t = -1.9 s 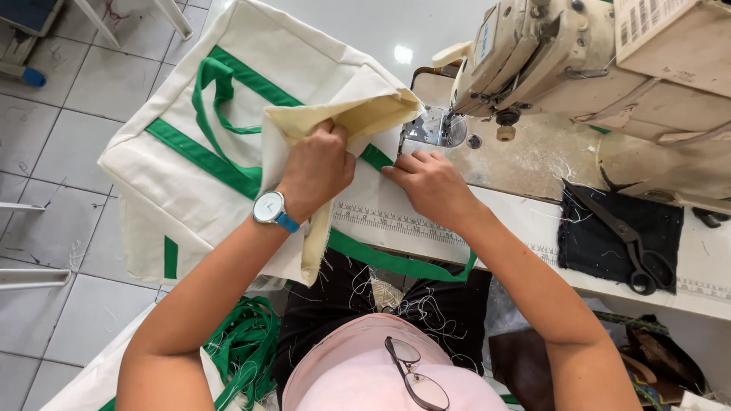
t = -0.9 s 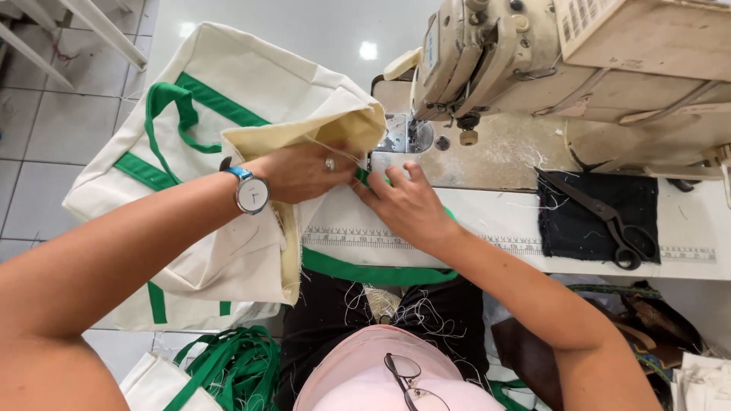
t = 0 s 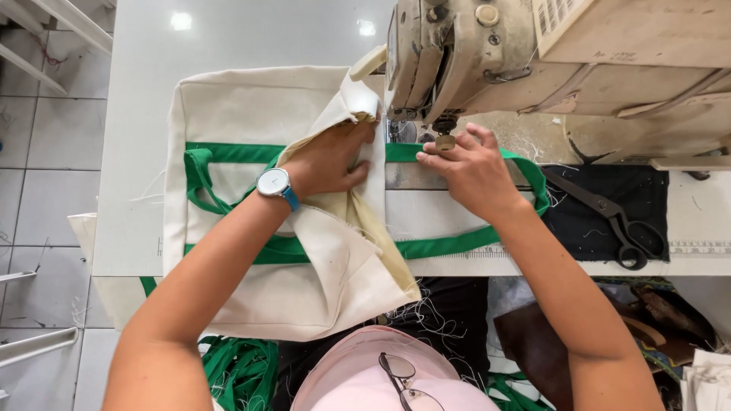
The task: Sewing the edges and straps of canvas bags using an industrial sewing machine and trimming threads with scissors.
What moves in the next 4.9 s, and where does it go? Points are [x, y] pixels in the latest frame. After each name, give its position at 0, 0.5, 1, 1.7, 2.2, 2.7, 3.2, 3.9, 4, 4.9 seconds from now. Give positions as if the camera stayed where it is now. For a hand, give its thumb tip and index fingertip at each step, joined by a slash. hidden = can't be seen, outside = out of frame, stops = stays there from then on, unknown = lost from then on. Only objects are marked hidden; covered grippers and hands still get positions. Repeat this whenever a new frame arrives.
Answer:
cream canvas tote bag with green straps: [280, 203] [292, 194] [291, 191] [292, 182] [290, 192] [292, 188] [296, 195] [291, 191] stops
left hand: [366, 169]/[374, 140] [375, 157]/[382, 128] [368, 154]/[383, 123] [363, 140]/[368, 126] [365, 156]/[367, 141] [363, 159]/[388, 147] [374, 286]/[378, 276] [384, 259]/[404, 218] [381, 264]/[398, 210] [400, 271]/[406, 232]
right hand: [438, 160]/[425, 158] [443, 147]/[456, 149] [422, 122]/[433, 133] [670, 159]/[659, 156] [651, 165]/[633, 166] [451, 227]/[445, 205] [416, 285]/[413, 282] [405, 235]/[406, 237] [429, 241]/[427, 247] [407, 275]/[401, 273]

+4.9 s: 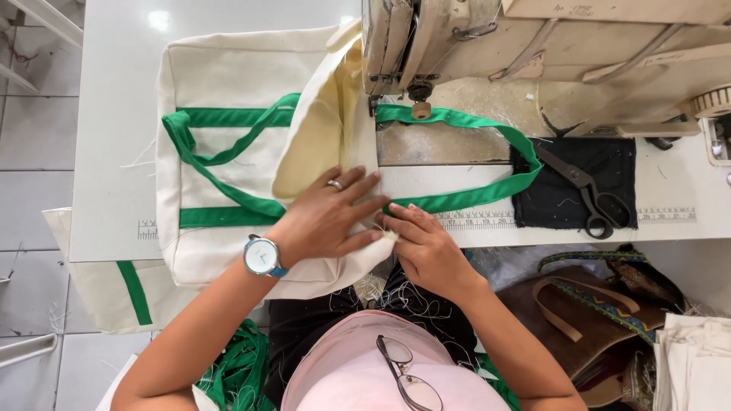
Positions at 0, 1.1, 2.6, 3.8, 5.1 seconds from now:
cream canvas tote bag with green straps: [271, 162] [268, 89] [273, 91] [271, 78] [245, 63]
left hand: [382, 236]/[387, 200] [364, 152]/[363, 134] [308, 173]/[326, 151] [216, 107]/[206, 82] [73, 29]/[94, 35]
right hand: [390, 243]/[384, 242] [391, 170]/[376, 165] [366, 173]/[368, 165] [370, 178]/[374, 164] [366, 222]/[357, 220]

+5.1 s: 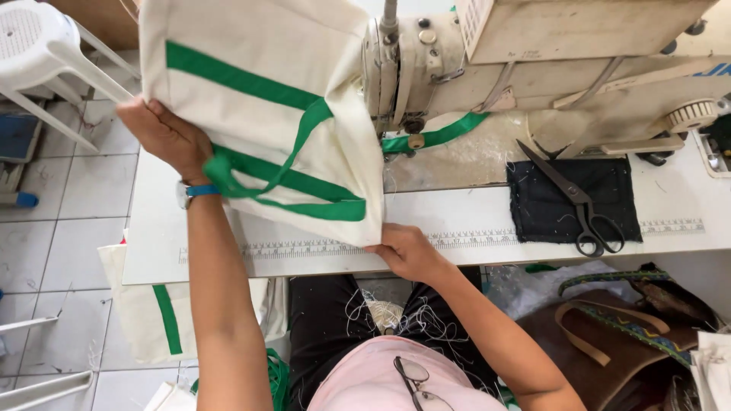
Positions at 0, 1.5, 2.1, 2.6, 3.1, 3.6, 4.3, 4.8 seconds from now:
cream canvas tote bag with green straps: [268, 120] [266, 181] [265, 173] [261, 170] [261, 173] [260, 173] [255, 159] [254, 185]
left hand: [147, 105]/[160, 108] [414, 292]/[425, 280] [384, 184]/[393, 184] [353, 203]/[381, 189] [363, 191]/[367, 191] [379, 323]/[386, 288] [287, 244]/[277, 209] [322, 286]/[309, 292]
right hand: [371, 246]/[364, 244] [369, 256]/[366, 259] [373, 258]/[364, 260] [385, 272]/[383, 271] [390, 195]/[394, 193] [410, 231]/[396, 233] [354, 211]/[348, 205] [348, 233]/[330, 225]

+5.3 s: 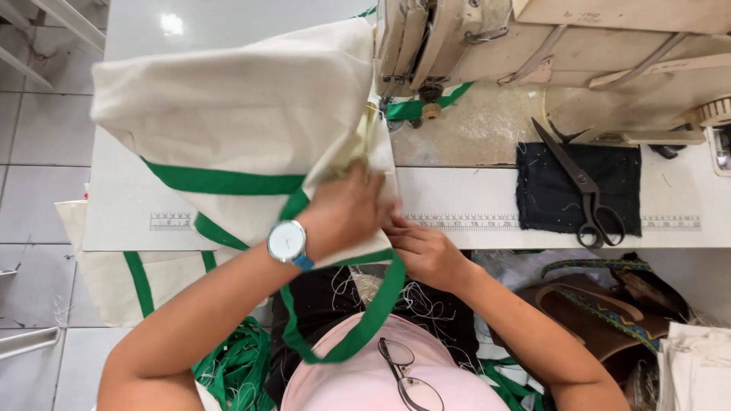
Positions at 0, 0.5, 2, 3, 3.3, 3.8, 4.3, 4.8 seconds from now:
cream canvas tote bag with green straps: [254, 143] [251, 117] [249, 97] [250, 82] [242, 75] [235, 53] [238, 28] [236, 128]
left hand: [391, 207]/[379, 179] [360, 163]/[370, 155] [370, 170]/[390, 143] [387, 179]/[386, 140] [385, 161]/[376, 133] [359, 130]/[362, 106] [362, 87]/[342, 66] [360, 272]/[347, 277]
right hand: [386, 259]/[386, 254] [367, 240]/[366, 243] [366, 209]/[365, 211] [376, 197]/[375, 200] [375, 186]/[375, 189] [368, 153]/[366, 156] [375, 138]/[373, 139] [383, 154]/[380, 147]

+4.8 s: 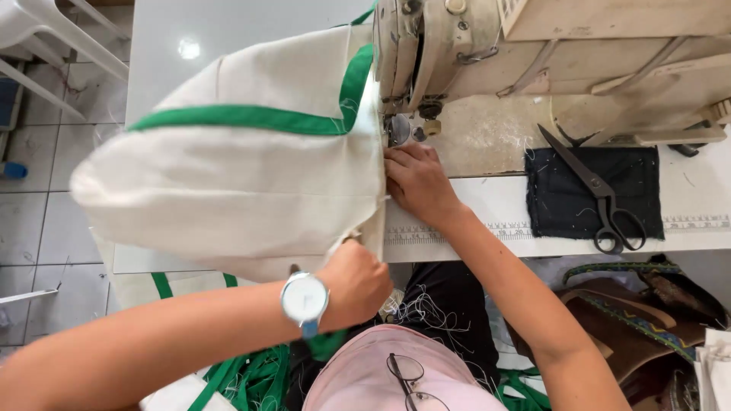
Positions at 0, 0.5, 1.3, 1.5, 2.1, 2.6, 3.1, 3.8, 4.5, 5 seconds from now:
cream canvas tote bag with green straps: [246, 160] [256, 161] [263, 181] [251, 168] [247, 161] [253, 157] [257, 164] [250, 166] [251, 160] [247, 133]
left hand: [369, 290]/[358, 295] [331, 227]/[319, 254] [400, 260]/[371, 266] [379, 203]/[358, 184] [358, 217]/[362, 194] [380, 179]/[369, 190] [264, 301]/[280, 309] [398, 203]/[405, 195] [371, 203]/[379, 195] [364, 168]/[375, 159]
right hand: [385, 174]/[382, 167] [404, 261]/[411, 270] [404, 197]/[386, 187] [399, 202]/[394, 203] [400, 216]/[392, 211] [537, 171]/[568, 142] [565, 167]/[564, 150] [392, 226]/[388, 210] [394, 208]/[386, 192] [392, 177]/[382, 162]

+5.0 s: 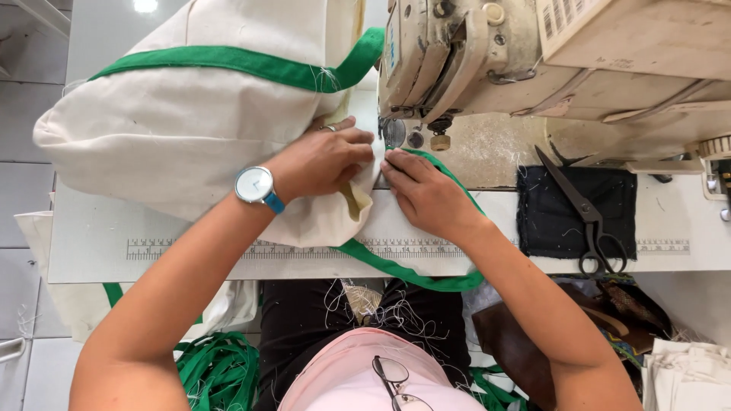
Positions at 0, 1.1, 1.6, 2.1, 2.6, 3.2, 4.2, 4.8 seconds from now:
cream canvas tote bag with green straps: [228, 120] [260, 181] [258, 164] [259, 156] [272, 153] [266, 156] [249, 117] [251, 99]
left hand: [358, 169]/[370, 160] [393, 299]/[375, 277] [363, 184]/[364, 168] [380, 156]/[344, 168] [375, 194]/[396, 175] [377, 242]/[378, 227] [378, 175]/[381, 152] [343, 167]/[334, 177]
right hand: [392, 185]/[383, 168] [402, 246]/[405, 242] [397, 241]/[394, 235] [397, 242]/[388, 235] [398, 244]/[390, 241] [397, 243]/[391, 247] [397, 175]/[387, 178] [400, 164]/[389, 159]

